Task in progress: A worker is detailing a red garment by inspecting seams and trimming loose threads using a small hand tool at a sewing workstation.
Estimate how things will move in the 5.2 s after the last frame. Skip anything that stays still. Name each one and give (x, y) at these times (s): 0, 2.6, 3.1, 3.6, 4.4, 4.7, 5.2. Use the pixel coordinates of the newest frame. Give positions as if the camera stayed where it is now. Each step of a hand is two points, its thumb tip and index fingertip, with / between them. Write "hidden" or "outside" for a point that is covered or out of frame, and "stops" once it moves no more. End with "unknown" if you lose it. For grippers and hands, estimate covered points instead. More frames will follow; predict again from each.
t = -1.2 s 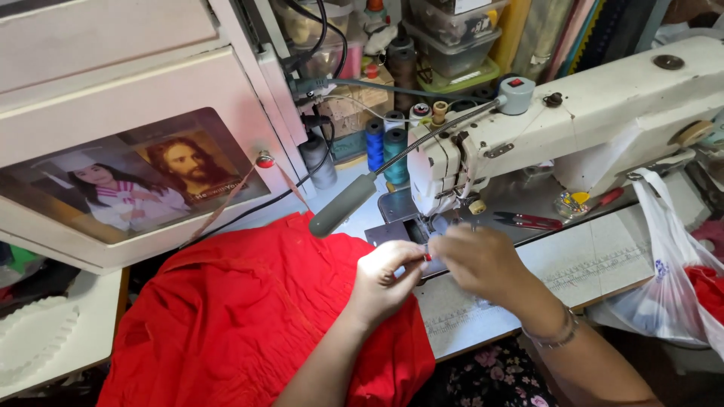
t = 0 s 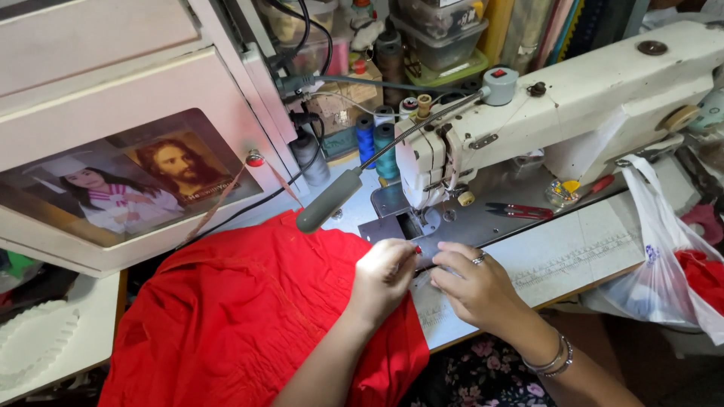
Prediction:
red and black thread snips: (520, 210) (477, 226) (408, 319) (428, 267) (526, 248) stops
bobbin with red thread: (416, 251) hidden hidden hidden (363, 360) (375, 350) (425, 383)
right hand: (438, 276)/(440, 278) (475, 239)/(475, 226) (413, 321)/(416, 306) (437, 268)/(443, 268) (373, 350)/(344, 317) (400, 384)/(410, 398) (425, 362)/(429, 365)

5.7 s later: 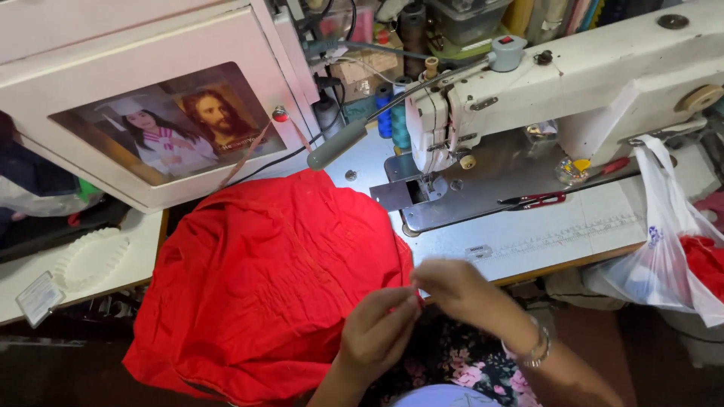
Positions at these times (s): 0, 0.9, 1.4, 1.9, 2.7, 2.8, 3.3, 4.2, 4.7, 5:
bobbin with red thread: (414, 291) (410, 294) (398, 280) (420, 288) (439, 313) (439, 282) (438, 331) (440, 303) (453, 300) (451, 303)
left hand: (413, 312)/(413, 297) (410, 301)/(410, 288) (396, 292)/(393, 282) (416, 298)/(413, 283) (426, 303)/(428, 307) (436, 312)/(438, 313) (429, 312)/(432, 311) (436, 316)/(438, 317) (433, 310)/(436, 309) (435, 310)/(436, 309)
right hand: (420, 290)/(416, 297) (427, 338)/(438, 340) (440, 372)/(442, 369) (427, 299)/(420, 280) (444, 319)/(436, 305) (443, 299)/(439, 285) (444, 333)/(444, 325) (447, 316)/(444, 309) (453, 307)/(451, 295) (451, 310)/(449, 299)

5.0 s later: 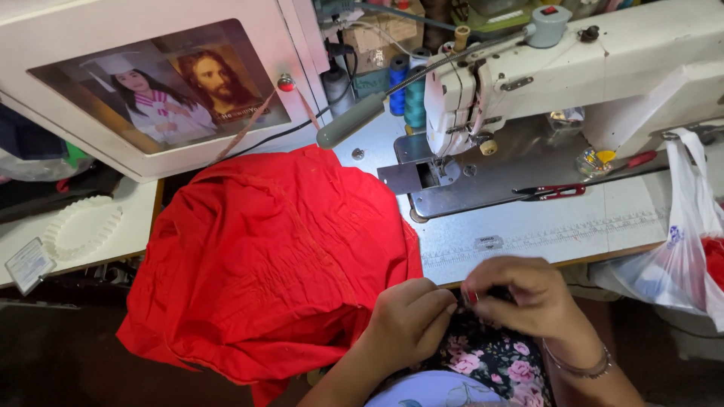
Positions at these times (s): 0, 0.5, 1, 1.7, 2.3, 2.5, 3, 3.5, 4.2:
bobbin with red thread: (468, 295) (459, 309) (464, 272) (455, 295) (474, 271) (456, 302) (486, 330) (460, 285) (484, 301)
left hand: (452, 302)/(453, 301) (446, 296)/(447, 296) (452, 297)/(451, 300) (445, 291)/(443, 298) (451, 295)/(443, 306) (445, 289)/(436, 305) (448, 291)/(434, 307) (441, 291)/(438, 298) (441, 284)/(440, 291)
right hand: (468, 302)/(466, 291) (466, 312)/(465, 306) (464, 285)/(462, 280) (460, 300)/(462, 297) (471, 278)/(471, 271) (463, 306)/(464, 305) (482, 325)/(479, 318) (463, 290)/(463, 289) (485, 303)/(479, 292)

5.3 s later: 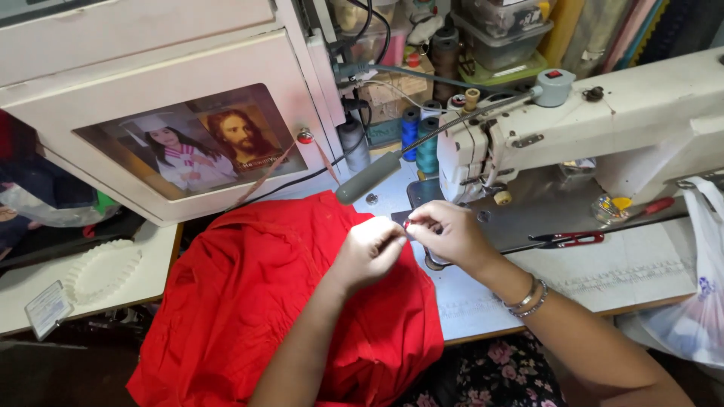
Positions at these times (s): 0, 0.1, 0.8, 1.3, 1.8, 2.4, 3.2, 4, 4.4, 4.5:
bobbin with red thread: (407, 225) (401, 232) (398, 214) (401, 211) (401, 212) (390, 216) (386, 215) hidden hidden hidden
metal bobbin case: (371, 199) (371, 199) (364, 190) (359, 184) (388, 246) (386, 220) (385, 215) stops
left hand: (401, 238)/(403, 240) (393, 227)/(394, 229) (366, 200)/(367, 192) (363, 196)/(366, 184) (383, 242)/(398, 230) (394, 227)/(391, 203) (390, 221)/(389, 208) (384, 220)/(380, 209) (379, 213)/(379, 205) (379, 213)/(379, 205)
right hand: (412, 229)/(410, 221) (405, 235)/(403, 228) (401, 212)/(396, 199) (406, 205)/(397, 203) (403, 209)/(401, 206) (398, 211)/(395, 207) (393, 214)/(389, 201) (388, 223)/(394, 220) stops

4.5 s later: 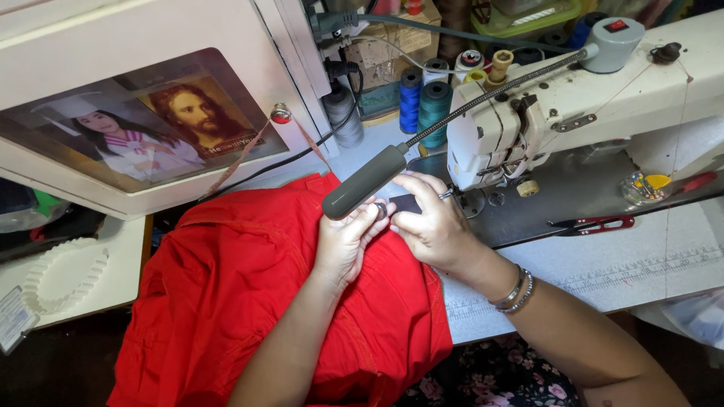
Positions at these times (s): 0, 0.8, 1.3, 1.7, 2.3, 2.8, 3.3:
metal bobbin case: (379, 210) (393, 226) (391, 232) (390, 238) (388, 247) hidden hidden
left hand: (377, 205)/(376, 194) (394, 232)/(392, 214) (337, 205)/(334, 188) (333, 202)/(332, 185) (382, 251)/(387, 238) (490, 375)/(482, 354) (446, 293)/(445, 285)
right hand: (387, 220)/(392, 218) (399, 205)/(403, 209) (398, 192)/(398, 190) (383, 193)/(385, 195) (712, 263)/(709, 262) outside (644, 284)/(637, 276)

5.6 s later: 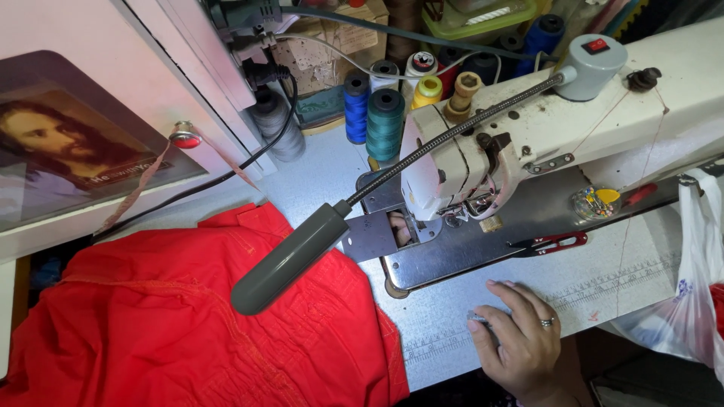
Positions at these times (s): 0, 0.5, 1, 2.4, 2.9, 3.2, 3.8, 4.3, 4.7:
red and black thread snips: (549, 243) (549, 243) (549, 243) (549, 243) (549, 243) (549, 243) (532, 247) (547, 288) (505, 297)
metal slide plate: (368, 236) (368, 236) (362, 240) hidden (404, 253) stops
right hand: (473, 317)/(477, 310) (478, 313)/(481, 304) (364, 270)/(362, 225) (444, 263)/(445, 264) (477, 297)/(475, 300) (484, 302)/(477, 312) (537, 256)/(528, 243) (547, 291)/(546, 277) (484, 307)/(484, 289)

